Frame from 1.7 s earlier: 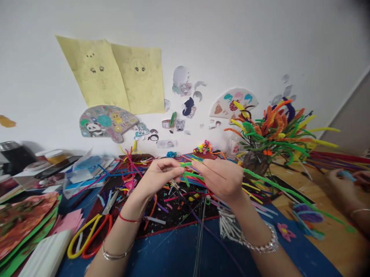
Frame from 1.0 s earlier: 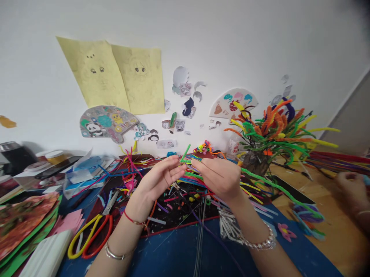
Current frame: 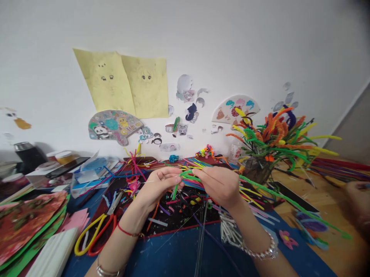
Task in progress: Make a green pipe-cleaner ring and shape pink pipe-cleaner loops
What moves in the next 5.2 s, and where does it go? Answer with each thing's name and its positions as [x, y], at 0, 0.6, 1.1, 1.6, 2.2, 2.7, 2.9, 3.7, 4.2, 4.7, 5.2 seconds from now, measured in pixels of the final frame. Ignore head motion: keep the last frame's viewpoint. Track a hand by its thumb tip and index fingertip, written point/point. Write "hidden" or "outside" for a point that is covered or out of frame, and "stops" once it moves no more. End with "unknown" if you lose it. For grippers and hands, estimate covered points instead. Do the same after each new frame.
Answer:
green pipe cleaner twisted around thin wire: [250, 182] [207, 221] [222, 221] [217, 220] [222, 218] [227, 223] [236, 225] [246, 222] [232, 224] [194, 181] [131, 225]
left hand: [183, 178]/[181, 173] [174, 232]/[174, 230] [180, 241]/[178, 238] [184, 231]/[181, 242] [185, 238]/[185, 233] [185, 237]/[186, 236] [189, 238]/[191, 235] [196, 243]/[199, 248] [178, 226]/[181, 225] [148, 204]/[156, 187] [145, 212]/[160, 201]
right hand: [202, 175]/[194, 173] [189, 222]/[183, 218] [185, 236]/[181, 231] [189, 231]/[184, 231] [189, 232]/[187, 234] [193, 236]/[188, 229] [199, 238]/[192, 229] [204, 245]/[197, 238] [182, 234]/[179, 225] [164, 203]/[152, 203] [163, 231]/[154, 203]

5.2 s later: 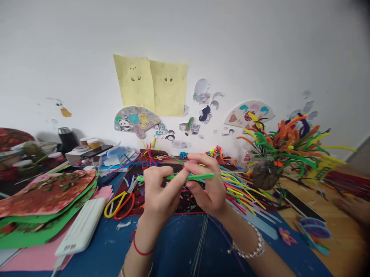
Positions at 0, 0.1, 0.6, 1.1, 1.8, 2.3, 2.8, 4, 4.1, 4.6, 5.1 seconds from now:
green pipe cleaner twisted around thin wire: [170, 178] [158, 183] [161, 192] [162, 211] [161, 215] [163, 217] [161, 215] [159, 217] [159, 217] [160, 218] [158, 214]
left hand: [175, 176]/[187, 169] [186, 182]/[195, 180] [196, 200]/[204, 193] [193, 214]/[197, 217] [188, 211]/[192, 207] [192, 217]/[195, 220] [191, 214]/[190, 221] [186, 212]/[188, 215] [186, 212]/[189, 214] [191, 218]/[193, 222] [188, 214]/[187, 224]
right hand: [191, 183]/[187, 164] [201, 184]/[191, 180] [217, 196]/[220, 195] [200, 208]/[195, 203] [197, 210]/[194, 207] [198, 207]/[199, 212] [202, 222]/[197, 219] [196, 222]/[191, 219] [197, 223]/[190, 222] [200, 203]/[196, 204] [198, 203]/[193, 193]

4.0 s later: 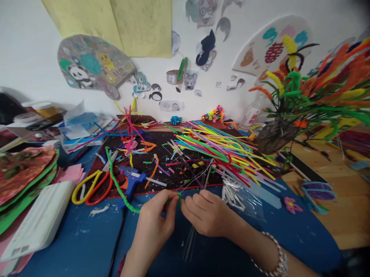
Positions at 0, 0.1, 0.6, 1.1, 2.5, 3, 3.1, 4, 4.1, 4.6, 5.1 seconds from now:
green pipe cleaner twisted around thin wire: [134, 210] [134, 210] [136, 211] [131, 208] [126, 210] [129, 208] [130, 208] [126, 209] [121, 211] [124, 209] [124, 208]
left hand: [174, 199]/[178, 201] [175, 198]/[179, 199] [181, 204]/[184, 207] [176, 202]/[175, 213] [172, 197]/[174, 202] [175, 203]/[175, 212] [176, 203]/[176, 212] [173, 201]/[175, 206] [168, 198]/[170, 203] [172, 201]/[172, 207] [172, 201]/[167, 217]
right hand: [189, 210]/[181, 205] [189, 212]/[180, 208] [195, 184]/[189, 186] [192, 185]/[184, 173] [183, 197]/[181, 191] [184, 191]/[175, 188] [182, 190]/[175, 191] [188, 186]/[180, 184] [186, 205]/[180, 199] [182, 202]/[177, 198] [186, 206]/[184, 207]

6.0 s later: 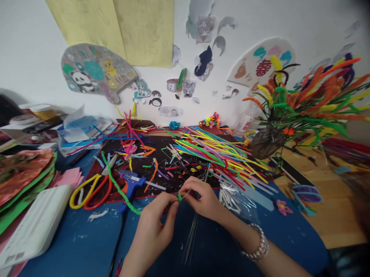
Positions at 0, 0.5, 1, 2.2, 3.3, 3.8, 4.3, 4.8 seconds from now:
green pipe cleaner twisted around thin wire: [134, 210] [128, 212] [123, 214] [128, 212] [130, 208] [128, 206] [139, 205] [138, 205]
left hand: [176, 203]/[178, 207] [173, 201]/[176, 204] [171, 202]/[171, 211] [172, 202]/[172, 210] [176, 206]/[176, 212] [171, 206]/[165, 229] [179, 218]/[168, 239] [176, 211]/[167, 232]
right hand: [182, 194]/[180, 195] [186, 194]/[184, 194] [189, 212]/[179, 209] [181, 195]/[184, 200] [178, 196]/[175, 198] [185, 187]/[181, 201] [187, 215]/[182, 221] [181, 205]/[174, 207]

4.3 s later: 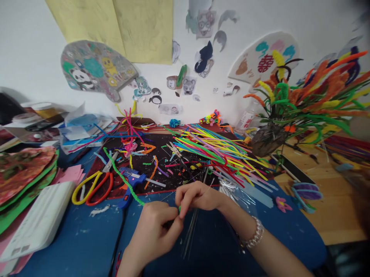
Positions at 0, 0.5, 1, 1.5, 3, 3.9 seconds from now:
green pipe cleaner twisted around thin wire: [138, 201] [137, 201] [129, 205] [131, 204] [137, 203] [136, 203]
left hand: [177, 214]/[167, 234] [175, 207]/[166, 227] [168, 199]/[166, 214] [172, 201]/[170, 215] [177, 205]/[170, 222] [176, 205]/[180, 196]
right hand: [185, 211]/[180, 217] [179, 201]/[173, 203] [179, 199]/[176, 200] [180, 191]/[177, 190] [182, 197]/[180, 197] [192, 201]/[183, 199]

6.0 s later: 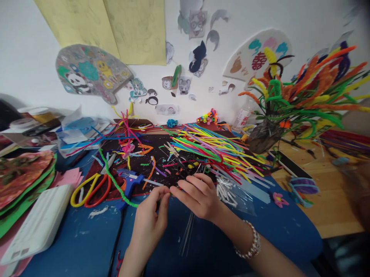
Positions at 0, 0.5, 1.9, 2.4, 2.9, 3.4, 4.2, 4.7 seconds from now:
green pipe cleaner twisted around thin wire: [129, 203] [134, 201] [136, 202] [137, 200] [134, 202] [134, 201] stops
left hand: [167, 196]/[170, 194] [170, 199]/[173, 198] [170, 200]/[174, 200] [171, 198]/[175, 198] [169, 200]/[173, 198] [171, 202]/[176, 202] [166, 204]/[171, 204] [165, 203]/[170, 204]
right hand: [177, 194]/[172, 193] [184, 196]/[179, 196] [182, 197]/[177, 194] [184, 193]/[179, 192] [186, 200]/[177, 193] [184, 199]/[179, 197] [184, 203]/[175, 207] [182, 201]/[174, 205]

